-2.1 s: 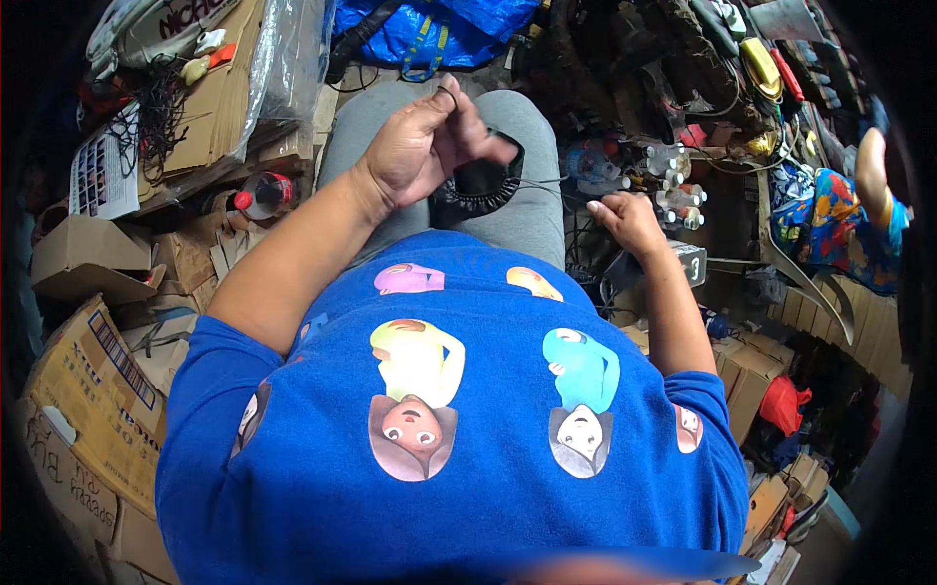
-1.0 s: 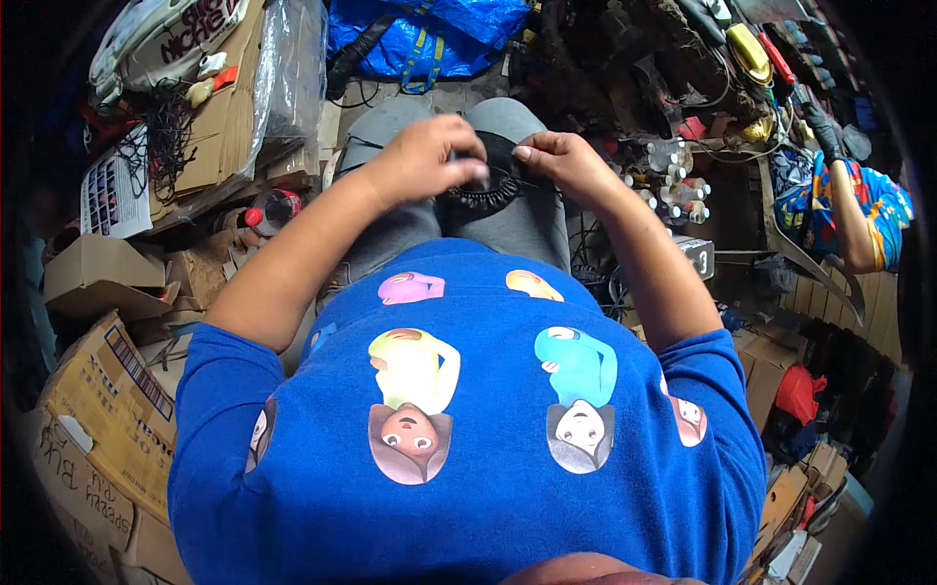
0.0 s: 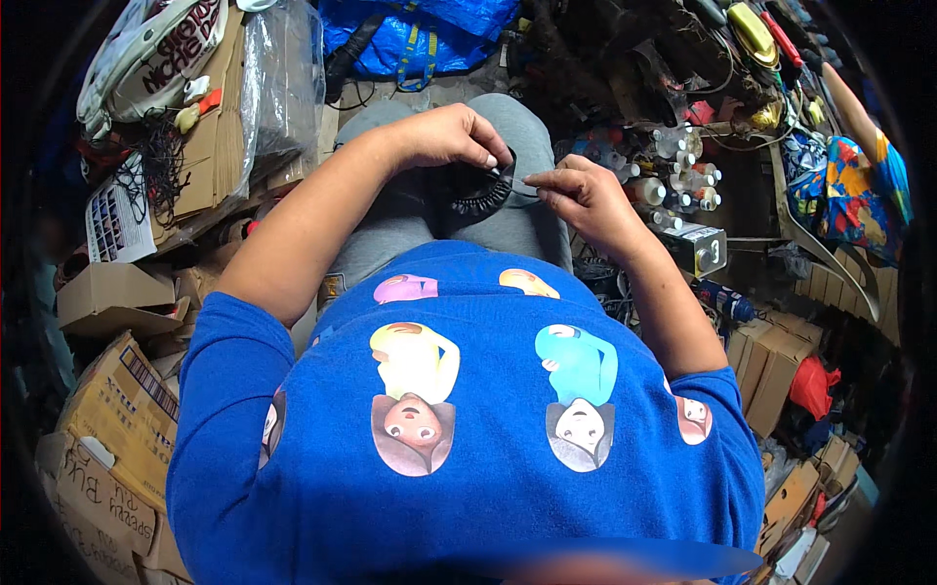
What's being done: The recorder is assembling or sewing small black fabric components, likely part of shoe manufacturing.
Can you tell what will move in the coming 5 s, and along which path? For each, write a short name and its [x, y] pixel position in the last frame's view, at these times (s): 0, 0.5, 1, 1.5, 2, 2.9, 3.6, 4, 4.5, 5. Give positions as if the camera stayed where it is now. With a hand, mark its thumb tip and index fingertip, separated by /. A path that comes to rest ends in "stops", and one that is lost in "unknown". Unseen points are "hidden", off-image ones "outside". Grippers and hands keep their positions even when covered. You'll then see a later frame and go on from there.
black sewing thread: [527, 196] [525, 194] [532, 194] [348, 151] [358, 156] [353, 155] [360, 155] [360, 155] [527, 190] [536, 173]
steel sewing needle: [523, 181] [519, 181] [515, 171] [505, 175] [503, 176] [501, 175] [505, 178] [491, 175] [482, 172] hidden
steel sewing needle: hidden hidden hidden hidden [486, 173] [477, 167] [500, 172] [513, 175] [526, 172] hidden
left hand: [491, 168]/[510, 163] [491, 169]/[506, 165] [497, 171]/[511, 164] [457, 145]/[491, 129] [463, 183]/[476, 172] [448, 176]/[460, 167] [473, 182]/[488, 173] [478, 182]/[486, 172] [464, 178]/[460, 173] [491, 176]/[493, 169]
right hand: [547, 197]/[533, 182] [545, 196]/[530, 180] [540, 178]/[525, 170] [531, 193]/[523, 178] [540, 192]/[519, 176] [544, 205]/[520, 183] [538, 186]/[515, 175] [526, 186]/[513, 169] [537, 172]/[540, 168] [563, 143]/[569, 137]

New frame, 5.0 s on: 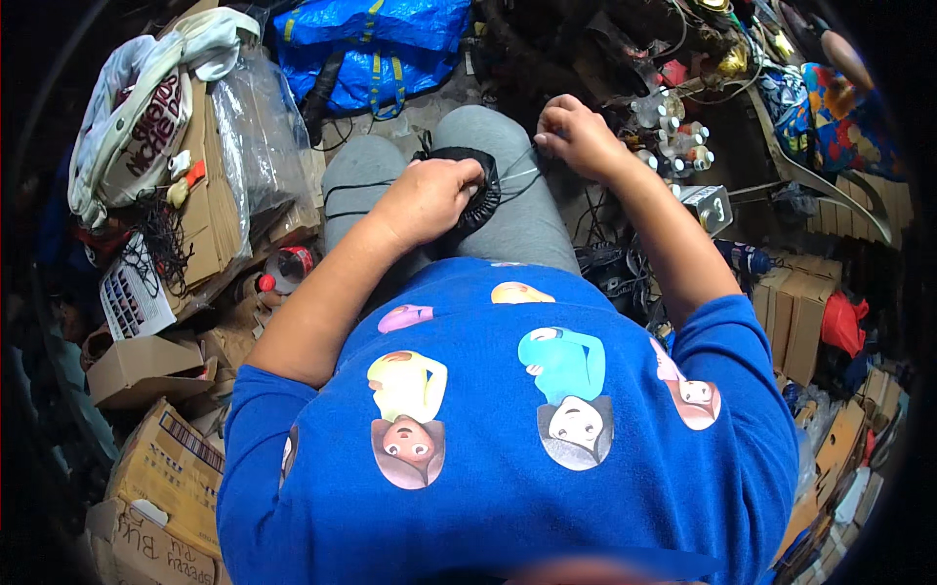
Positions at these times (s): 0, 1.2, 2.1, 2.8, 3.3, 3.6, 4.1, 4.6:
black leather shoe upper: [473, 187] [459, 184] [464, 205] [465, 203] [459, 196] [461, 193] [446, 193] [446, 193]
black sewing thread: [518, 175] [509, 179] [519, 198] [336, 170] [330, 167] [336, 170] [524, 177] [508, 170]
left hand: [474, 190]/[475, 182] [295, 217]/[295, 207] [480, 187]/[477, 176] [463, 194]/[490, 181] [470, 173]/[479, 160] [456, 174]/[449, 154] [344, 104]/[372, 136] [331, 164]/[331, 153]
right hand: [539, 140]/[543, 132] [582, 173]/[576, 158] [516, 174]/[506, 167] [515, 199]/[502, 192] [515, 184]/[498, 176] [512, 182]/[509, 176] [599, 180]/[605, 185] [630, 122]/[625, 104]

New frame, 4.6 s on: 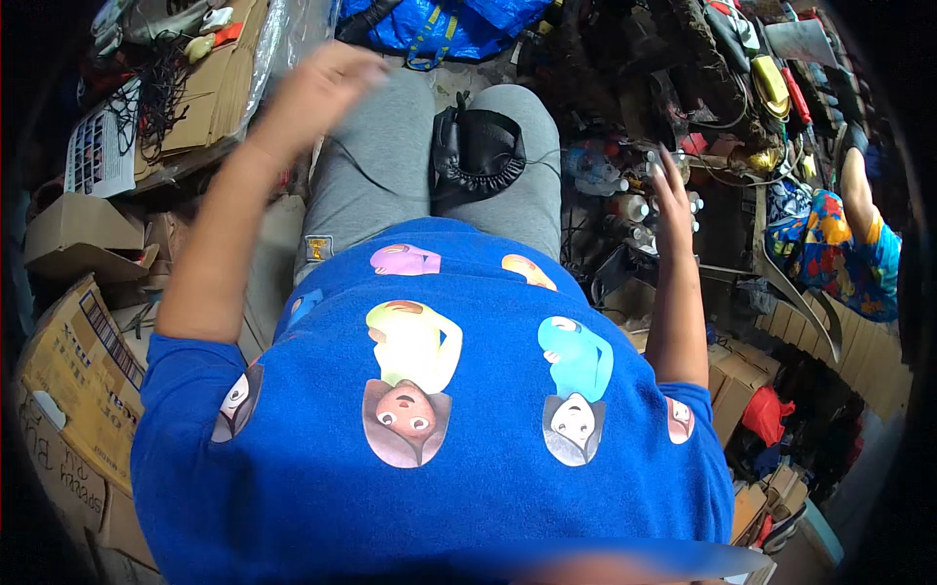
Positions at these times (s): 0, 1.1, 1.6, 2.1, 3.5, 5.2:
black leather shoe upper: [477, 152] [480, 182] [479, 171] [481, 172] [485, 167] [483, 157]
black sewing thread: [536, 159] [519, 180] [539, 169] [541, 166] [539, 181] [539, 160]
steel sewing needle: hidden hidden [556, 182] [522, 178] [518, 165] [505, 165]
left hand: [374, 78]/[375, 70] [511, 168]/[507, 152] [505, 157]/[510, 154] [492, 160]/[510, 158] [503, 163]/[520, 158] [454, 161]/[469, 150]
right hand: [655, 167]/[655, 150] [518, 192]/[535, 206] [571, 200]/[564, 190] [551, 198]/[534, 178] [539, 180]/[526, 168] [525, 203]/[512, 177]

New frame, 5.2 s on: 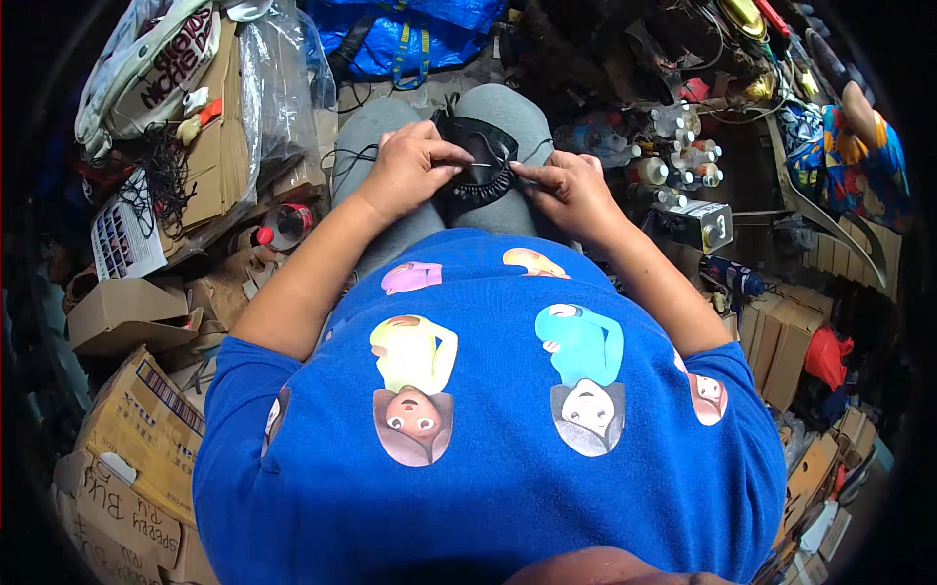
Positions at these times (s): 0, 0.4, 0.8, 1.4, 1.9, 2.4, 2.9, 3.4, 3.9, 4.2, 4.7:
black sewing thread: [536, 149] [356, 154] [355, 153] [358, 150] [366, 152] [530, 161] [538, 149] [497, 163] [518, 150] [516, 155] [528, 161]
steel sewing needle: [505, 162] [508, 162] [507, 162] [504, 163] [490, 158] [483, 160] hidden hidden hidden hidden hidden
steel sewing needle: [480, 164] [492, 163] [493, 162] [504, 161] [513, 161] [531, 161] hidden hidden hidden hidden hidden
left hand: [456, 171]/[467, 158] [464, 171]/[480, 158] [467, 167]/[481, 158] [476, 156]/[489, 155] [482, 166]/[483, 158] [470, 165]/[469, 155] [483, 155]/[488, 149] [359, 175]/[370, 163] [262, 139]/[273, 140] [349, 175]/[364, 181] [310, 150]/[312, 118]
right hand: [535, 194]/[515, 173] [540, 180]/[517, 164] [534, 171]/[516, 162] [531, 174]/[511, 161] [518, 171]/[512, 158] [541, 173]/[544, 168] [564, 128]/[566, 117] [558, 173]/[555, 167] [651, 126]/[644, 126] [581, 154]/[563, 160] [640, 210]/[624, 197]

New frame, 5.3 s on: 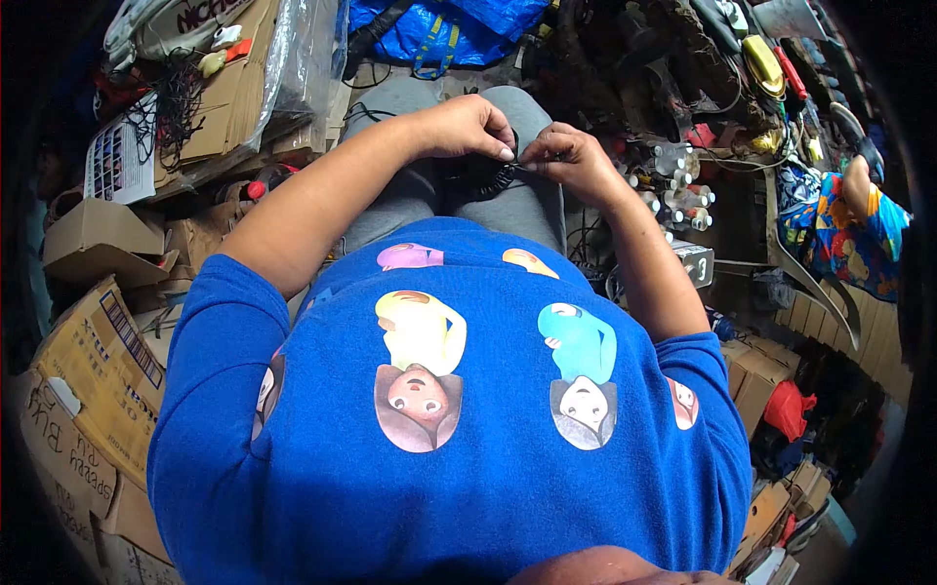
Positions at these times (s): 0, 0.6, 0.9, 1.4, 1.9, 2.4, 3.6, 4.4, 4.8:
black leather shoe upper: [480, 171] [484, 173] [478, 169] [475, 147] [475, 147] [475, 147] [477, 165] stops
black sewing thread: [524, 175] [358, 107] [359, 109] [535, 163] [467, 129] [534, 146] [534, 188] stops
steel sewing needle: hidden hidden hidden hidden hidden hidden [561, 158] [520, 163] [517, 158]
left hand: [506, 160]/[506, 154] [489, 167]/[512, 165] [494, 155]/[507, 146] [424, 185]/[418, 170] [380, 43]/[363, 87] [428, 156]/[432, 135] [511, 152]/[508, 145] [501, 150]/[515, 150] [505, 154]/[517, 152]
right hand: [534, 169]/[525, 158] [542, 177]/[522, 170] [525, 171]/[514, 160] [622, 160]/[614, 160] [614, 212]/[623, 221] [589, 131]/[585, 104] [571, 183]/[576, 194] [544, 186]/[531, 166] [546, 174]/[527, 158]

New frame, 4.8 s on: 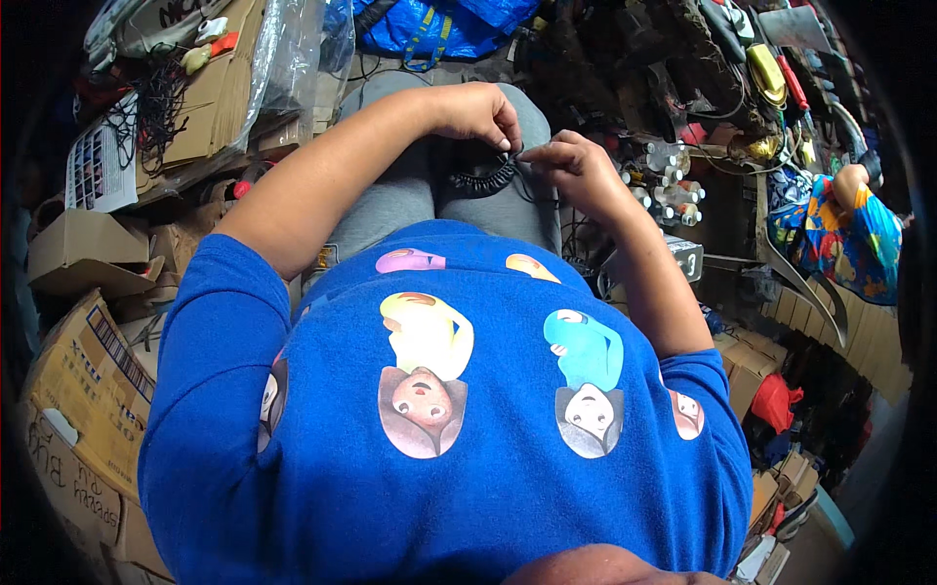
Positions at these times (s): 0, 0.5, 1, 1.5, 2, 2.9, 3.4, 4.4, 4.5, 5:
black sewing thread: [527, 187] [528, 194] [359, 123] [522, 188] [523, 188] [523, 189] [523, 186] [532, 166] [535, 154] [370, 98]
steel sewing needle: [514, 158] [508, 160] [503, 161] [505, 160] [503, 162] [503, 161] [483, 157] hidden hidden hidden
steel sewing needle: hidden hidden [479, 162] [492, 154] [490, 155] [503, 158] [510, 160] hidden hidden hidden
left hand: [502, 154]/[514, 152] [495, 155]/[513, 145] [452, 160]/[470, 151] [460, 161]/[477, 149] [460, 156]/[479, 150] [465, 153]/[480, 150] [469, 161]/[480, 144] [477, 153]/[489, 149] [477, 152]/[490, 144] [477, 153]/[482, 146]
right hand: [544, 175]/[525, 159] [516, 173]/[510, 160] [528, 197]/[510, 172] [538, 185]/[517, 163] [538, 180]/[517, 162] [533, 176]/[512, 161] [522, 174]/[510, 154] [567, 165]/[568, 167] [564, 141]/[567, 138] [532, 171]/[533, 163]

